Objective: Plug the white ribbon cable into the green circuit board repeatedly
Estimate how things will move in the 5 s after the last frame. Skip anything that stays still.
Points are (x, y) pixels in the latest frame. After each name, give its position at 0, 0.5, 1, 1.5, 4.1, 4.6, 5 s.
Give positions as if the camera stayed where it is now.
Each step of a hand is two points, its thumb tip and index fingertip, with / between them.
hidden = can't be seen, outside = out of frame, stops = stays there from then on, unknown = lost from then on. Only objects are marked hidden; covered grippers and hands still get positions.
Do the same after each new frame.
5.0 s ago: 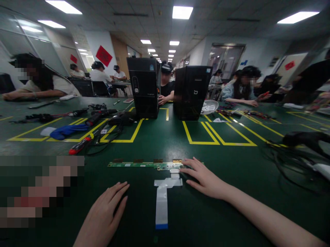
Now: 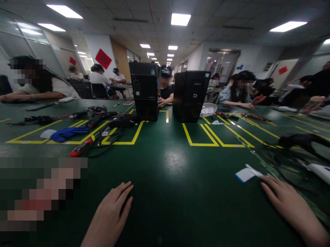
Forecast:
white ribbon cable: hidden (219, 182) (164, 194) (159, 196) (154, 202) stops
long green circuit board: (271, 169) (271, 169) (271, 169) (271, 169) hidden (214, 165) (170, 164)

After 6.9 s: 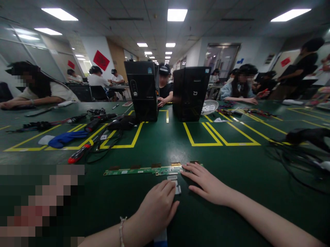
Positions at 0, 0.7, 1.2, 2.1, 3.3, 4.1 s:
left hand: (176, 202)/(179, 189) (180, 209)/(181, 186) (180, 210)/(181, 186) (179, 209)/(181, 186) stops

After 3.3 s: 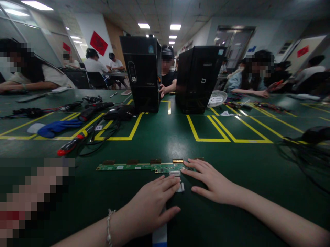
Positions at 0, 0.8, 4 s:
long green circuit board: (152, 167) (152, 167) (159, 167)
left hand: (179, 212)/(185, 185) (179, 213)/(183, 184) outside
right hand: (192, 190)/(181, 171) (192, 190)/(182, 171) (193, 200)/(179, 184)

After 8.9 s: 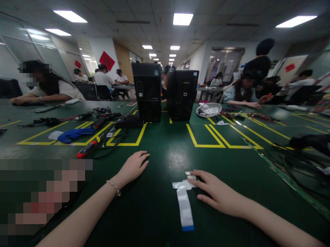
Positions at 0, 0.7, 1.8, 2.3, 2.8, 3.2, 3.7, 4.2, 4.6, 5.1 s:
white ribbon cable: (183, 197) (165, 201) (164, 203) (164, 203) (164, 203) (164, 203) (164, 203) (164, 203) (169, 205) (170, 204)
long green circuit board: (278, 172) (278, 172) (280, 172) (267, 170) (253, 168) (221, 164) (205, 161) (197, 161) (174, 160) (158, 162)
left hand: (148, 161)/(151, 156) (166, 190)/(169, 169) unknown
right hand: (198, 197)/(188, 181) (188, 205)/(175, 186) (251, 157)/(262, 158) unknown

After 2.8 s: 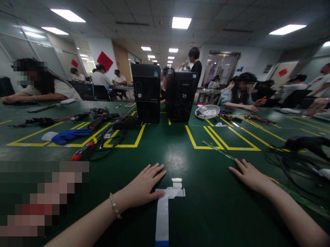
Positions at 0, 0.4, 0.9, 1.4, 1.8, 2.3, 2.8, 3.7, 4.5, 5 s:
white ribbon cable: (163, 207) (163, 207) (163, 207) (163, 207) (168, 209) (169, 207) (172, 205) (170, 199) stops
long green circuit board: (253, 170) (221, 167) (205, 163) (196, 163) (174, 162) (158, 165) (162, 164) stops
right hand: (227, 168)/(231, 159) (208, 176)/(208, 161) (223, 165)/(231, 158) (223, 168)/(228, 159) (206, 178)/(205, 161) (194, 178)/(190, 165) (190, 180)/(183, 170) (192, 185)/(184, 170) (192, 186)/(184, 171) (192, 190)/(182, 172)

